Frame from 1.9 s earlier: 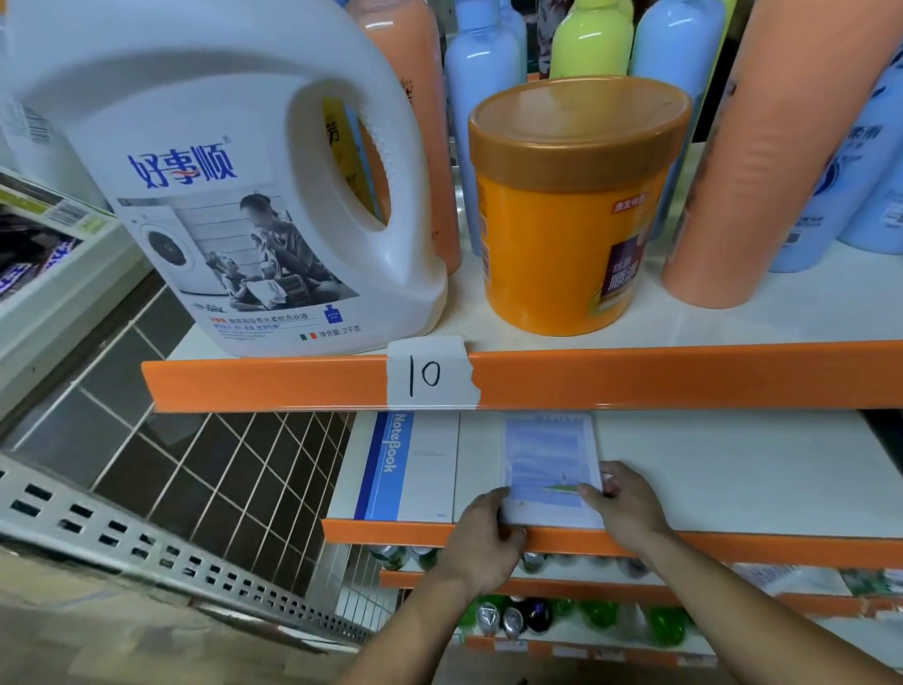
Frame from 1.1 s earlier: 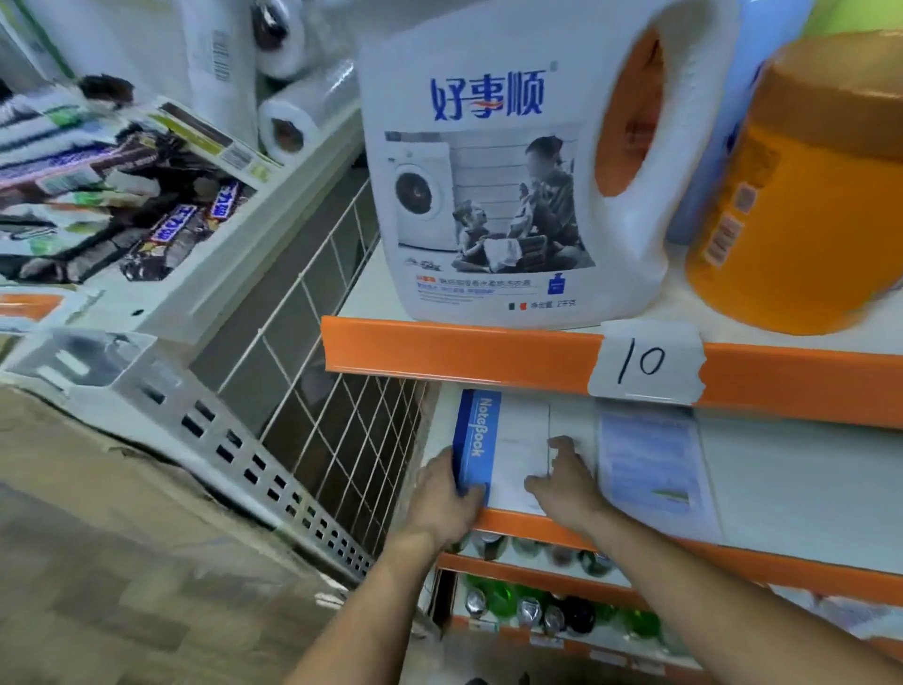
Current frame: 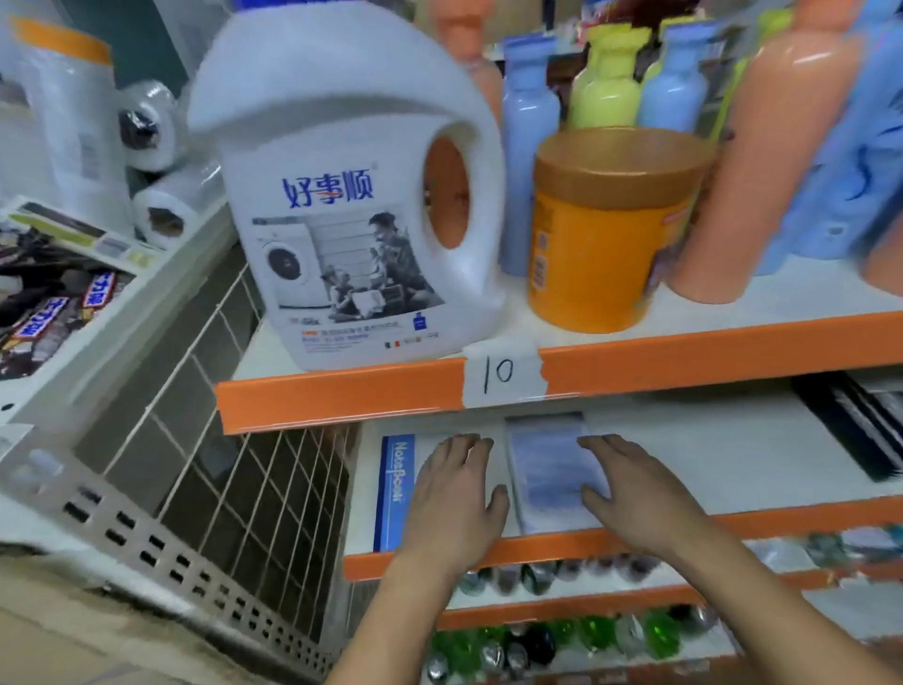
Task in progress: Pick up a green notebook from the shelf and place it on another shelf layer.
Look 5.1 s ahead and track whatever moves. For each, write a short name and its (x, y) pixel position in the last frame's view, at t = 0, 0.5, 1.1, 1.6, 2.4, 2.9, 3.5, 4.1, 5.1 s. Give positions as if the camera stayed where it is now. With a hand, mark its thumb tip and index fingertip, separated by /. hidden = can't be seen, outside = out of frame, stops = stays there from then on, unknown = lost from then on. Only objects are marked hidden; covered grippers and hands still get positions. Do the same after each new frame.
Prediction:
left hand: (501, 478)/(490, 430) outside/(872, 441) outside outside outside outside outside outside outside
right hand: (582, 480)/(580, 430) outside outside outside outside outside outside outside outside

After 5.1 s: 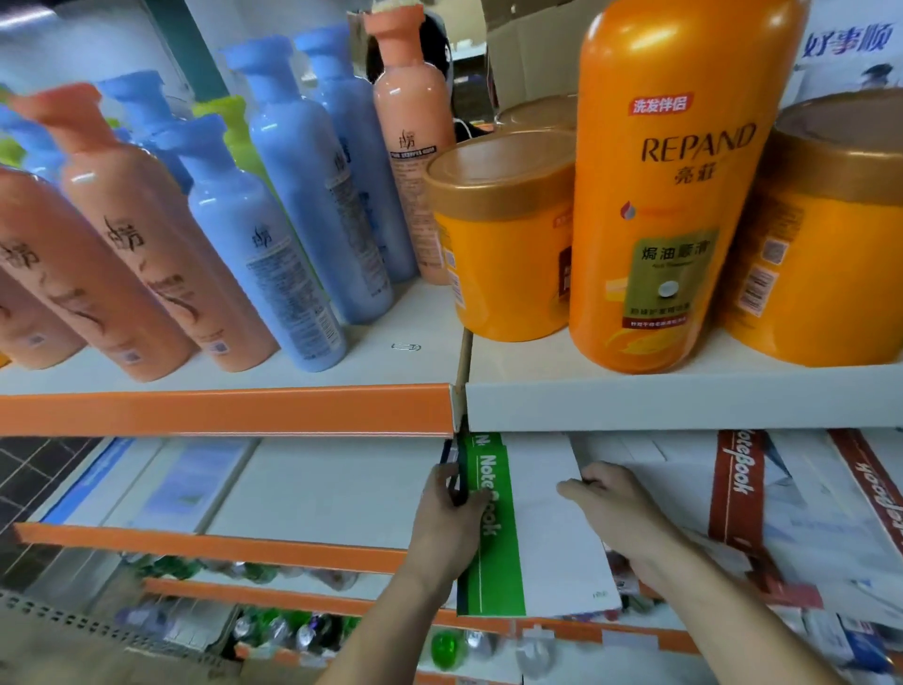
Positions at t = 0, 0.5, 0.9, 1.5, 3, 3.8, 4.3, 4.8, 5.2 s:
white notebook with green stripe: (536, 524) (391, 508) (278, 508) (235, 494) (122, 490) (137, 496) (130, 491) (132, 487) (122, 481)
left hand: (483, 491)/(473, 474) (322, 499)/(323, 476) (203, 497)/(206, 479) (157, 492)/(166, 468) (53, 481)/(60, 456) (68, 492)/(85, 478) (61, 502)/(65, 491) (58, 507)/(67, 502) (46, 496)/(62, 482)
right hand: (560, 487)/(591, 492) (377, 486)/(384, 485) (263, 523)/(254, 504) (222, 492)/(217, 475) (117, 488)/(118, 465) (124, 497)/(127, 503) (119, 508)/(106, 513) (114, 508)/(99, 519) (99, 497)/(102, 497)

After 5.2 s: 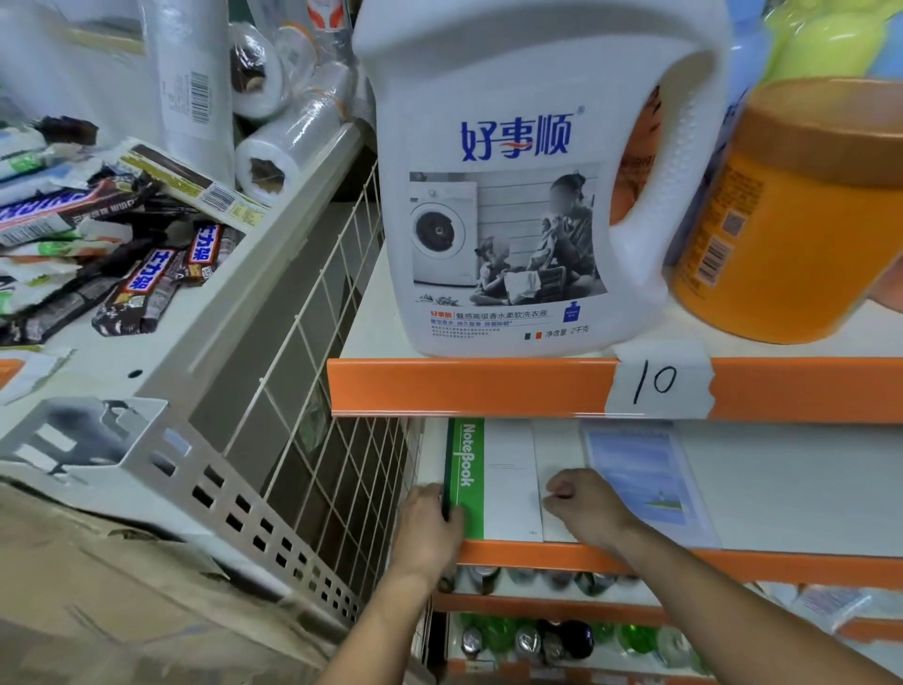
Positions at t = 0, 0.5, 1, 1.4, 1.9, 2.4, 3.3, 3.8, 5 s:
white notebook with green stripe: (494, 479) (482, 465) stops
left hand: (461, 502)/(452, 482) (565, 470)/(532, 416) (706, 519)/(659, 456) (718, 505)/(667, 439) (799, 542)/(760, 471) outside outside outside outside
right hand: (547, 502)/(545, 503) (629, 469)/(622, 413) (768, 522)/(737, 439) (776, 512)/(744, 435) (872, 571)/(845, 478) outside outside outside outside

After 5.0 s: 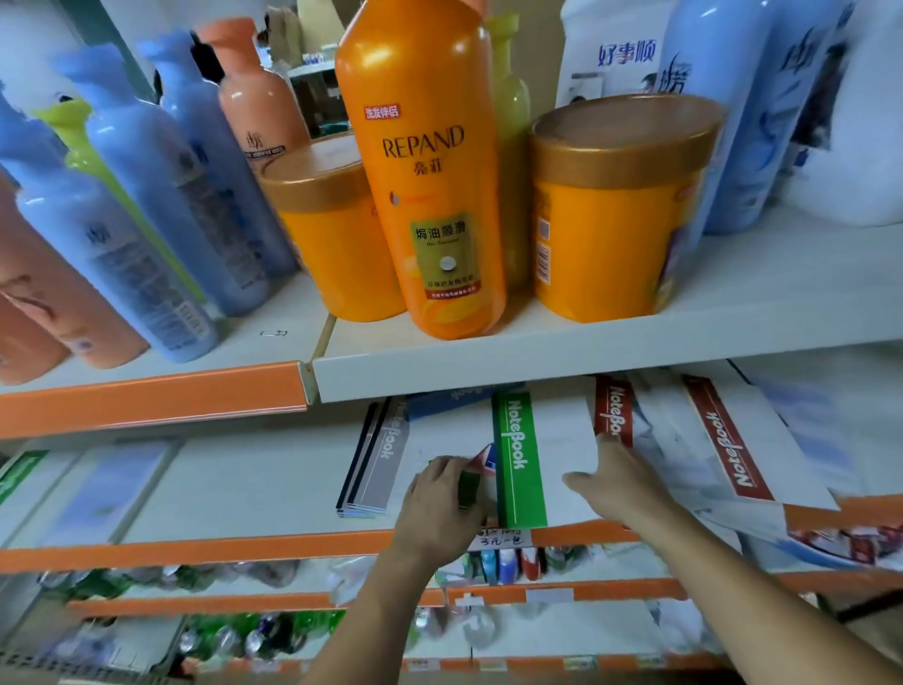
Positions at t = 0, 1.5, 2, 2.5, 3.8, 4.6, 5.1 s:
white notebook with green stripe: (546, 455) (541, 466) (530, 467) (532, 472) (479, 504) (388, 550) (297, 526)
white notebook with blue stripe: (449, 428) (387, 441) (365, 441) stops
left hand: (482, 501)/(474, 460) (458, 485)/(427, 441) (451, 479)/(436, 457) (455, 468)/(434, 468) (422, 528)/(423, 510) (261, 617)/(273, 599) (158, 582)/(158, 553)
right hand: (568, 474)/(595, 457) (561, 479)/(566, 456) (547, 477)/(552, 451) (548, 487)/(555, 463) (502, 532)/(518, 549) (360, 595)/(359, 557) (256, 549)/(260, 502)

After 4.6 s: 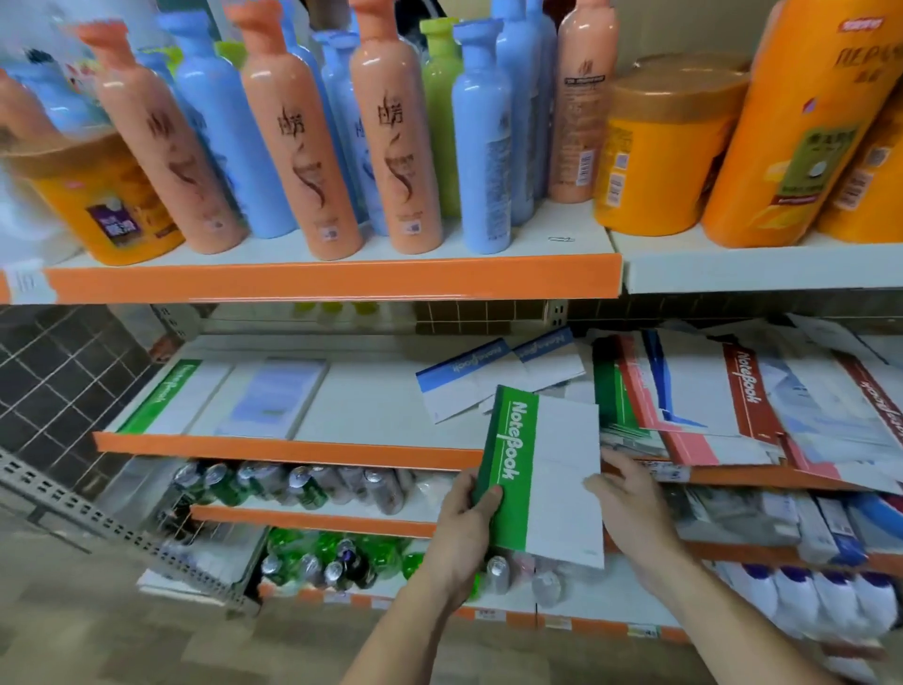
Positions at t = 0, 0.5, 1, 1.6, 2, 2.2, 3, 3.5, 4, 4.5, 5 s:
white notebook with green stripe: (543, 475) (446, 437) (288, 402) (188, 386) (162, 383) (161, 382) (176, 398) (178, 398) (173, 397) (169, 395) (160, 393)
left hand: (497, 492)/(503, 479) (403, 453)/(400, 430) (240, 428)/(242, 408) (138, 408)/(144, 389) (114, 407)/(125, 389) (118, 400)/(131, 378) (133, 419)/(148, 402) (129, 419)/(144, 406) (126, 417)/(139, 404) (124, 414)/(139, 403) (127, 377)/(138, 355)
right hand: (586, 483)/(580, 453) (482, 438)/(479, 401) (331, 419)/(317, 367) (217, 413)/(225, 368) (183, 410)/(188, 384) (183, 405)/(186, 383) (191, 424)/(202, 412) (192, 425)/(207, 411) (190, 423)/(202, 411) (185, 420)/(196, 411) (163, 386)/(205, 365)

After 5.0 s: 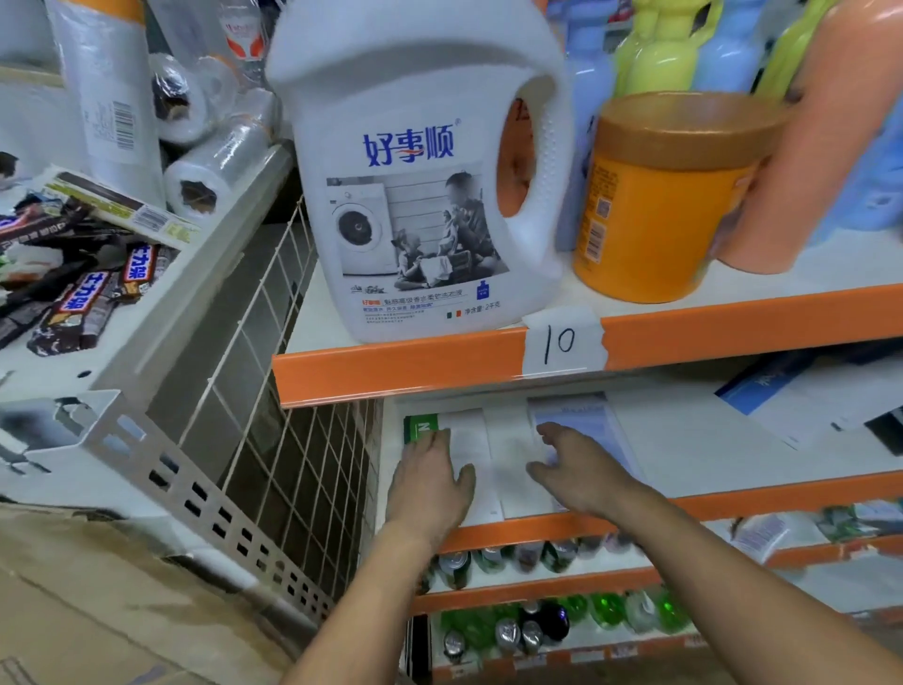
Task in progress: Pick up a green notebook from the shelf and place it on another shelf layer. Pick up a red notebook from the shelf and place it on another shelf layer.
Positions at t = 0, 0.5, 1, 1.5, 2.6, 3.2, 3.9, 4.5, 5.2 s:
left hand: (469, 456)/(445, 423) (637, 434)/(590, 392) (765, 444)/(711, 393) outside/(879, 408) outside outside outside outside outside
right hand: (526, 460)/(540, 422) (731, 418)/(735, 394) (806, 450)/(793, 385) outside outside outside outside outside outside

